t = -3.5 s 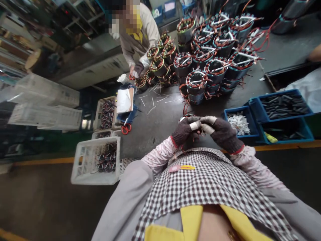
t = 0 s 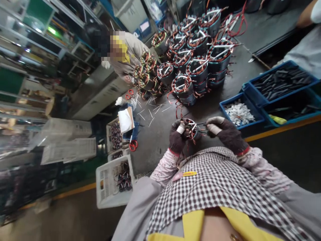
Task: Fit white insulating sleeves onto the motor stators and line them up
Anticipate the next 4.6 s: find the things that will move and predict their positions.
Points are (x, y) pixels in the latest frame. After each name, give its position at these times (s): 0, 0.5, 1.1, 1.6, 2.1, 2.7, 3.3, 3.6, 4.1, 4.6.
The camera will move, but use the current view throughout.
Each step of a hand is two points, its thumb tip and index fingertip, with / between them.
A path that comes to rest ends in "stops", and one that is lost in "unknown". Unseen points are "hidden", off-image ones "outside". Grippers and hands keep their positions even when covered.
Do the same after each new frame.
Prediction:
motor stator with red lead wires: (190, 131) (190, 131) (190, 130) (189, 131) (185, 129) (183, 126) (181, 134) (184, 131) (185, 131) (182, 134)
left hand: (185, 121)/(184, 123) (185, 119)/(182, 120) (189, 121)/(185, 120) (179, 121)/(173, 118) (178, 130)/(170, 124) (196, 137)/(190, 138) (189, 144)/(190, 142) (188, 141)/(189, 138) (186, 137)/(187, 134) (184, 138)/(185, 138)
right hand: (203, 126)/(202, 125) (208, 130)/(206, 131) (204, 128)/(202, 128) unknown

